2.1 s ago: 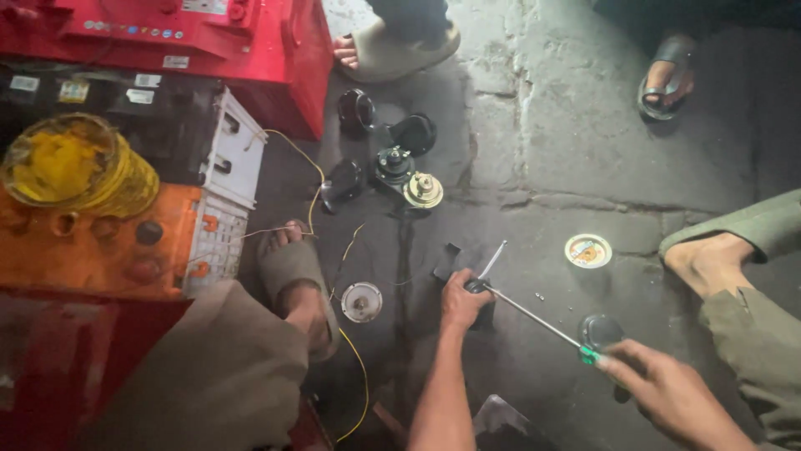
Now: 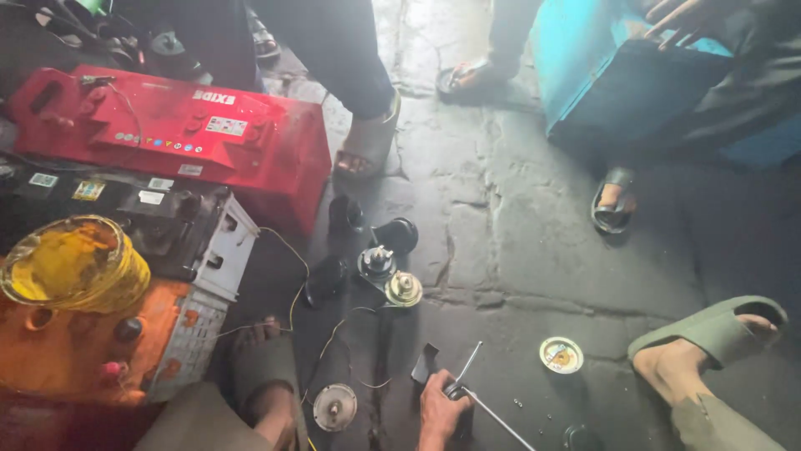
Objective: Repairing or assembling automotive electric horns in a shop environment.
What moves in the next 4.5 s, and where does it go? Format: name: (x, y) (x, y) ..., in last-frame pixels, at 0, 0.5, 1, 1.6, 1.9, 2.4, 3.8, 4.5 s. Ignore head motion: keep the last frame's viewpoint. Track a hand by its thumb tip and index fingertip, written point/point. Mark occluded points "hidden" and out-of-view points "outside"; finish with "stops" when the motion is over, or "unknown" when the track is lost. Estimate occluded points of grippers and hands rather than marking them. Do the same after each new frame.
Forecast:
green-handled screwdriver: hidden outside outside outside outside outside outside (512, 358)
small silver combination wrench: (467, 365) (467, 373) (469, 375) (470, 375) (471, 375) (467, 374) (469, 372) (494, 380)
round black horn body: (456, 395) (454, 402) (457, 406) (458, 405) (458, 407) (454, 403) (457, 402) (477, 415)
left hand: (472, 397)/(455, 386) (469, 408)/(453, 392) (472, 411)/(456, 397) (475, 413)/(458, 400) (472, 411)/(457, 399) (474, 412)/(456, 397) (478, 411)/(462, 398) (492, 432)/(481, 403)

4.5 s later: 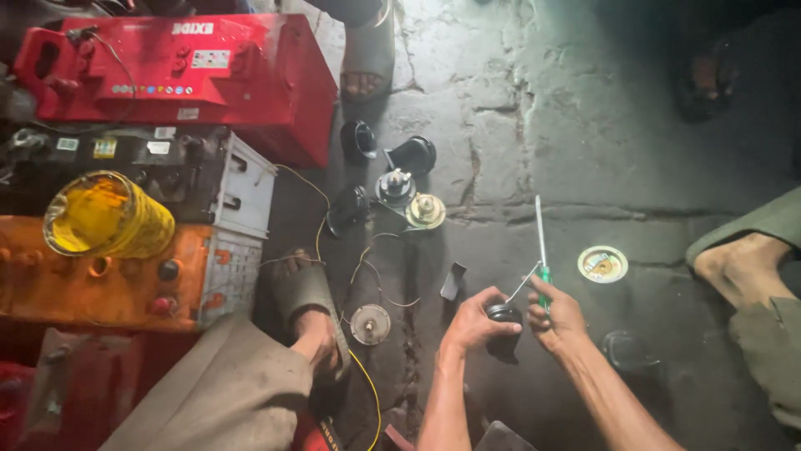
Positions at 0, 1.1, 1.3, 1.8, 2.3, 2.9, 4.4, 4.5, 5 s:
green-handled screwdriver: (543, 261) (540, 242) (533, 242) (541, 246) (512, 244) (519, 281) (567, 374) (566, 372) (582, 366)
small silver combination wrench: (523, 283) (511, 301) (510, 306) (512, 304) hidden hidden (491, 284) stops
round black horn body: (503, 316) (490, 321) (489, 323) (491, 320) (495, 320) (485, 318) (493, 317) stops
left hand: (518, 331)/(508, 305) (506, 336)/(498, 311) (506, 330)/(494, 311) (506, 329)/(486, 300) (510, 334)/(497, 306) (502, 318)/(489, 303) (510, 316)/(496, 304) stops
right hand: (535, 283)/(532, 285) (521, 289)/(519, 289) (518, 291)/(518, 292) (522, 292)/(521, 292) (507, 297)/(506, 298) (541, 323)/(552, 303) (628, 428)/(601, 390) (608, 421)/(593, 381) (616, 405)/(620, 379)

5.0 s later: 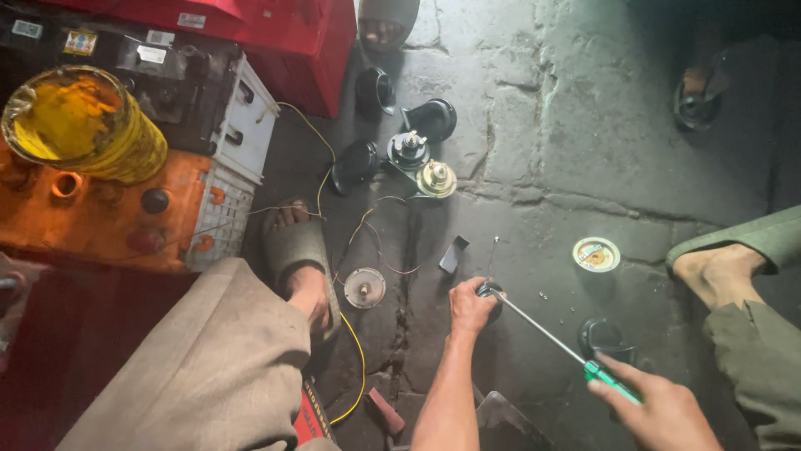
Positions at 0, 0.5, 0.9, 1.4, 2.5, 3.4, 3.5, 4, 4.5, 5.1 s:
green-handled screwdriver: (566, 350) (558, 347) (563, 345) (561, 347) (558, 338) (561, 337) (558, 336) (557, 331) (557, 330) (572, 327)
right hand: (595, 388)/(598, 364) (586, 388)/(583, 348) (596, 371)/(592, 372) (587, 389)/(581, 345) (591, 382)/(581, 339) (589, 368)/(592, 344) (584, 373)/(583, 339) (580, 366)/(580, 334) (582, 361)/(587, 336) (604, 346)/(596, 342)

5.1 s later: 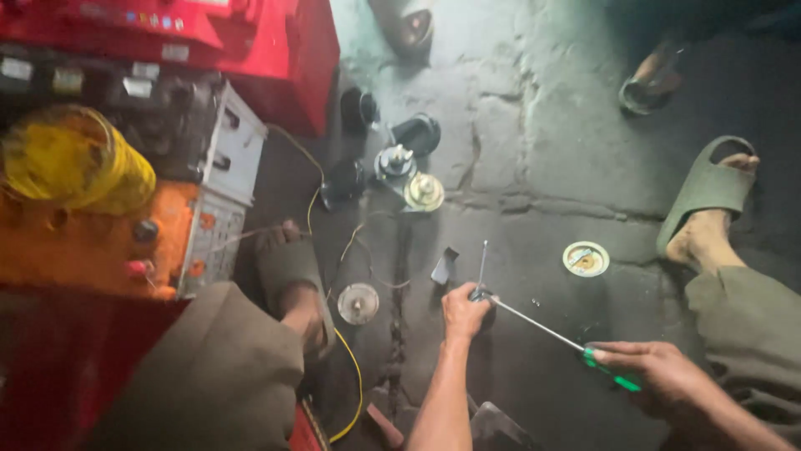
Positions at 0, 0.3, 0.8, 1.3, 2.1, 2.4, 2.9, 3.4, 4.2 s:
green-handled screwdriver: (564, 340) (582, 304) (505, 317) stops
small silver combination wrench: (483, 266) (485, 271) (496, 311) (500, 316) (505, 324) (506, 323) (515, 315) (505, 313) (496, 305)
round black horn body: (478, 297) (482, 308) hidden hidden (473, 320) (476, 324) (480, 331) (480, 326) (478, 322)
left hand: (498, 297)/(484, 287) (499, 308)/(485, 292) (491, 317)/(480, 302) (494, 256)/(478, 235) (472, 338)/(476, 306) (471, 337)/(479, 306) (479, 346)/(482, 310) (489, 341)/(485, 316) (480, 329)/(483, 310)
right hand: (601, 356)/(595, 351) (585, 331)/(593, 316) (569, 257)/(578, 243) (659, 257)/(666, 259) (506, 319)/(488, 318) (508, 316)/(488, 318) (517, 308)/(500, 314) (496, 311)/(485, 319) (488, 307)/(483, 311)

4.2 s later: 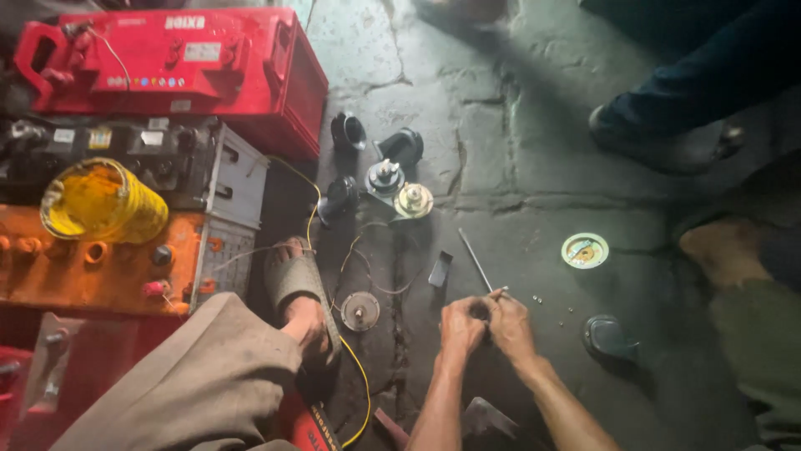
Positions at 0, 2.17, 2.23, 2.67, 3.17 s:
small silver combination wrench: (498, 294) hidden (617, 242) (631, 259) (625, 253)
round black horn body: (479, 312) (528, 258) (545, 267) (568, 278) (565, 279)
left hand: (482, 319)/(484, 300) (530, 246)/(521, 230) (543, 254)/(528, 225) (566, 286)/(551, 243) (567, 284)/(559, 244)

